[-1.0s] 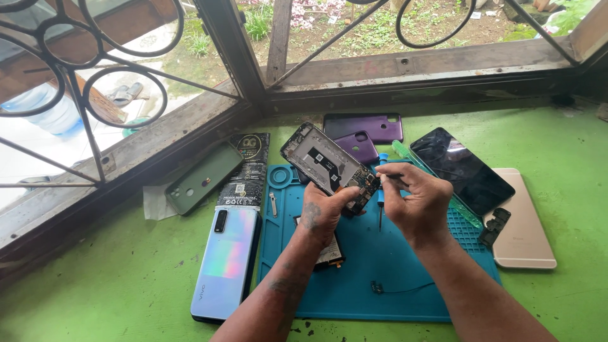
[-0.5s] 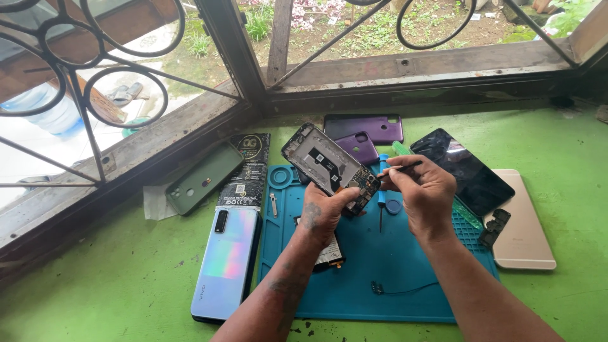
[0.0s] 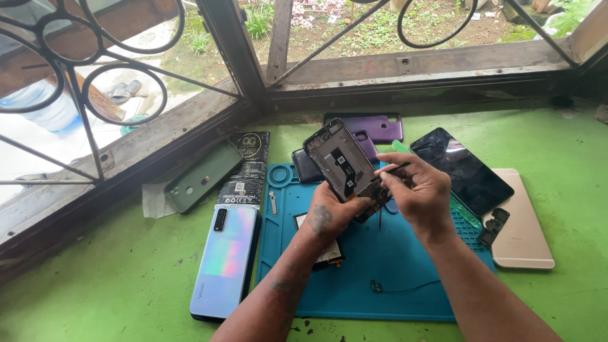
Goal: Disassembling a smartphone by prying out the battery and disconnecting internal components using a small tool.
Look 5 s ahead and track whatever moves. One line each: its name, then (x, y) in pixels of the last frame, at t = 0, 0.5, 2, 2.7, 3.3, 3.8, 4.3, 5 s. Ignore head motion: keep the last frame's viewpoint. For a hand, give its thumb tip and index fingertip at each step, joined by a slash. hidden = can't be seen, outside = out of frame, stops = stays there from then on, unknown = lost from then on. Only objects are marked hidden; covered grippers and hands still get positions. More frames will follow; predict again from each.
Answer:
opened smartphone chassis: (346, 168) (345, 168) (335, 165) (323, 167) stops
thin black pry tool: (393, 170) (392, 170) (405, 166) (396, 178) (392, 182) (386, 186) stops
left hand: (374, 200)/(367, 184) (374, 199)/(369, 183) (370, 188)/(360, 184) (354, 184)/(340, 169) (351, 184)/(336, 169) stops
right hand: (385, 172)/(382, 158) (382, 175)/(378, 157) (400, 167)/(401, 149) (390, 179)/(385, 179) (388, 186)/(380, 182) (382, 189)/(375, 186) stops

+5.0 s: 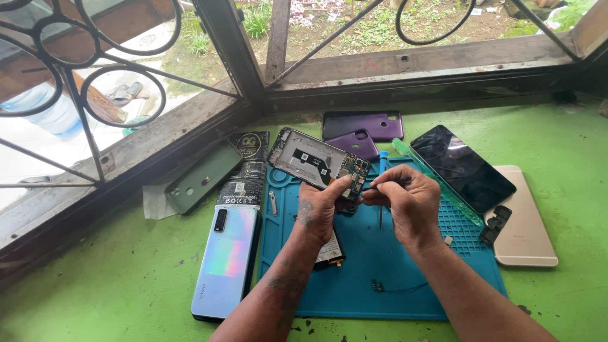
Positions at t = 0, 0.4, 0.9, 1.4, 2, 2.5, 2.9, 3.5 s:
opened smartphone chassis: (318, 165) (317, 166) (320, 165) (318, 165) (324, 165) (380, 167) (383, 203) (368, 235)
thin black pry tool: (386, 186) (386, 186) (410, 171) (405, 174) (389, 182) (448, 151) (436, 159) hidden
left hand: (349, 180)/(335, 165) (349, 181)/(335, 167) (350, 182)/(338, 169) (350, 181)/(338, 165) (350, 182)/(347, 172) (331, 181)/(361, 184) (344, 184)/(371, 195) (378, 203)/(376, 209)
right hand: (383, 189)/(375, 184) (383, 187)/(379, 182) (401, 171)/(401, 159) (397, 178)/(384, 167) (359, 188)/(366, 196) (420, 156)/(426, 151) (416, 172)/(411, 174) (395, 179)/(384, 182)

